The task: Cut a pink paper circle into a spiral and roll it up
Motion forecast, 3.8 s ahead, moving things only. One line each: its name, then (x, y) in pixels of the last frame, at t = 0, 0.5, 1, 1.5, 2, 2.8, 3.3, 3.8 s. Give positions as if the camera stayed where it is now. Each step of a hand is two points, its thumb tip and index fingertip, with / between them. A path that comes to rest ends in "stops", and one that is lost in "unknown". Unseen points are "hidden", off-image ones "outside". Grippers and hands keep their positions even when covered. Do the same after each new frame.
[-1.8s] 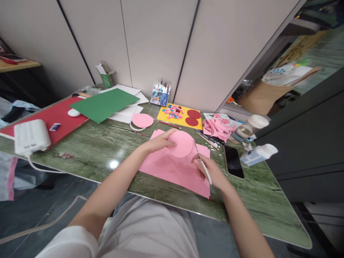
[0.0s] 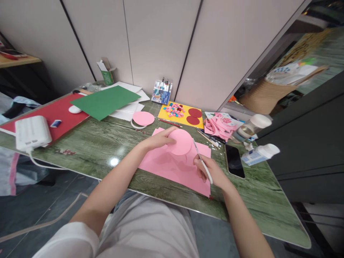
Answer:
pink paper circle: (180, 142) (180, 141) (180, 142) (180, 142) (180, 143) (180, 140) (180, 136) (180, 132)
white-handled scissors: (202, 161) (203, 162) (203, 162) (203, 163) (203, 163) (219, 151) (223, 151) (201, 159)
left hand: (174, 142)/(183, 133) (174, 141)/(182, 130) (174, 142)/(183, 132) (174, 143)/(183, 134) (174, 143)/(183, 135) (175, 141)/(182, 132) (175, 138)/(181, 129) (178, 137)/(178, 123)
right hand: (194, 160)/(197, 167) (195, 160)/(197, 167) (197, 160)/(196, 167) (195, 160)/(195, 167) (195, 161)/(195, 167) (220, 143)/(210, 151) (224, 142)/(214, 148) (194, 156)/(190, 158)

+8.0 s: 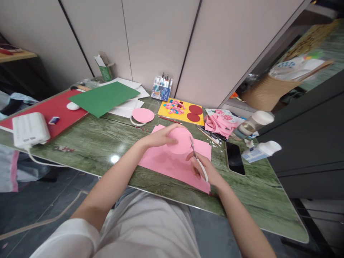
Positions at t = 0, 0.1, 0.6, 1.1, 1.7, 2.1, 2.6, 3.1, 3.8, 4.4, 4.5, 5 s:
pink paper circle: (179, 140) (178, 141) (176, 141) (181, 138) (180, 141) (179, 141) (179, 140) (179, 139) (179, 141) (175, 143) (175, 143) (184, 136)
left hand: (175, 142)/(187, 130) (175, 142)/(187, 130) (173, 143)/(186, 131) (178, 139)/(185, 126) (178, 143)/(188, 132) (176, 143)/(187, 131) (176, 142)/(186, 129) (175, 140)/(186, 127) (175, 143)/(189, 132) (172, 143)/(185, 133) (173, 143)/(185, 133) (181, 138)/(186, 126)

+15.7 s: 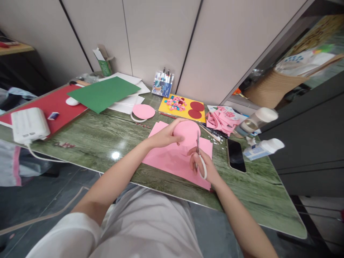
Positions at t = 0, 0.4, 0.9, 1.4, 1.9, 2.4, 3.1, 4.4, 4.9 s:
left hand: (186, 139)/(193, 121) (184, 139)/(192, 120) (181, 139)/(189, 121) (183, 140)/(192, 123) (181, 140)/(191, 125) (176, 140)/(188, 126) (185, 140)/(192, 122) (186, 137)/(188, 119) (187, 141)/(192, 121)

